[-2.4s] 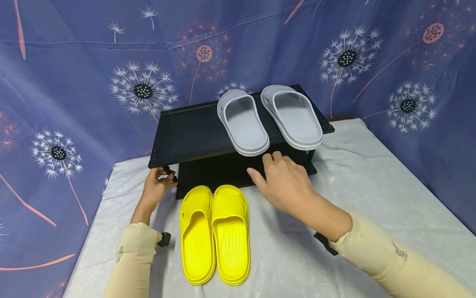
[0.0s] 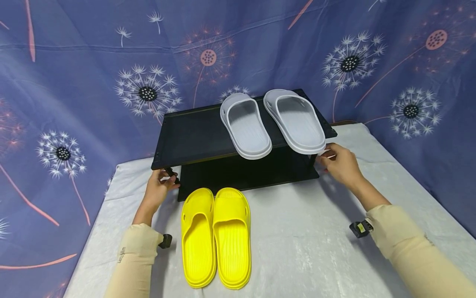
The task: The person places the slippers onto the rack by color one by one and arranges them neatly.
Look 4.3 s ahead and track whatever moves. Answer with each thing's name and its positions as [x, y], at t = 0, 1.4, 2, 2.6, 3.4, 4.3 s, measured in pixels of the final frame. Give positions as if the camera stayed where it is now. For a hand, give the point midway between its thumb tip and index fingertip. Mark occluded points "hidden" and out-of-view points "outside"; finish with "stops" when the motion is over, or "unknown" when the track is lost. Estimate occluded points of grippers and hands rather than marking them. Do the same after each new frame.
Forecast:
left hand: [175, 170] [175, 170] [176, 169] [174, 176] [175, 181] [184, 200]
right hand: [326, 154] [324, 144] stops

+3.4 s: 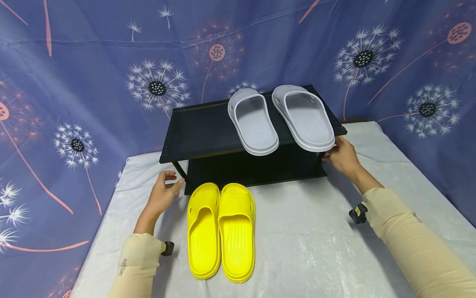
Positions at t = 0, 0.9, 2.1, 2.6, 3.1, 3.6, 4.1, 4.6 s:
yellow slipper (left foot): [204, 230] [204, 230] [204, 230] [204, 230] [203, 227] [201, 226] [201, 222] [202, 206]
left hand: [181, 177] [189, 196] [204, 234] [207, 246] [206, 249] [202, 250] [201, 246] [203, 228]

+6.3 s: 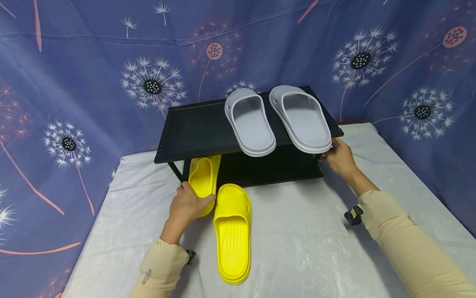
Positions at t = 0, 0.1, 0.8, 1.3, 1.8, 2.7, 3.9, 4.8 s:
yellow slipper (left foot): [203, 176] [203, 175] [202, 169] [203, 168] stops
left hand: [203, 192] [203, 191] [201, 184] [203, 185] [205, 179] [206, 177] [207, 178] [222, 205]

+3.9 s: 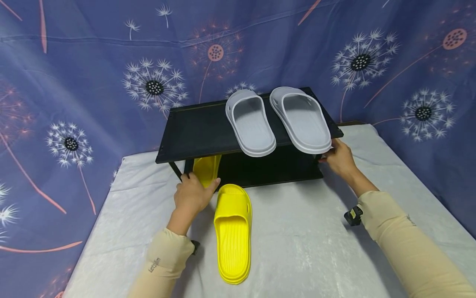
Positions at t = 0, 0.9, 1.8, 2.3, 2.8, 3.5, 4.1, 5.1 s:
yellow slipper (right foot): [234, 233] [234, 233] [234, 233] [234, 233] [236, 231] [240, 227] [242, 200] [238, 183]
left hand: [208, 178] [222, 205] [236, 240] [241, 251] [241, 253] [241, 247] [241, 220] [238, 198]

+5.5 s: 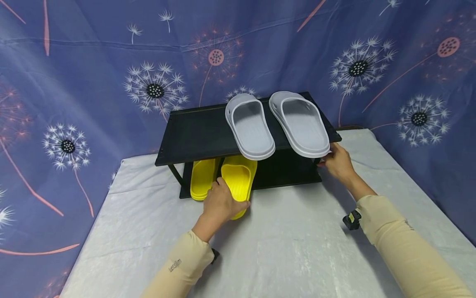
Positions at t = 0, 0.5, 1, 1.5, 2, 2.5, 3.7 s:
yellow slipper (right foot): [237, 179] [238, 174] [238, 171] stops
left hand: [238, 192] [239, 186] [240, 183] [241, 179] [241, 177] [241, 175] [231, 175]

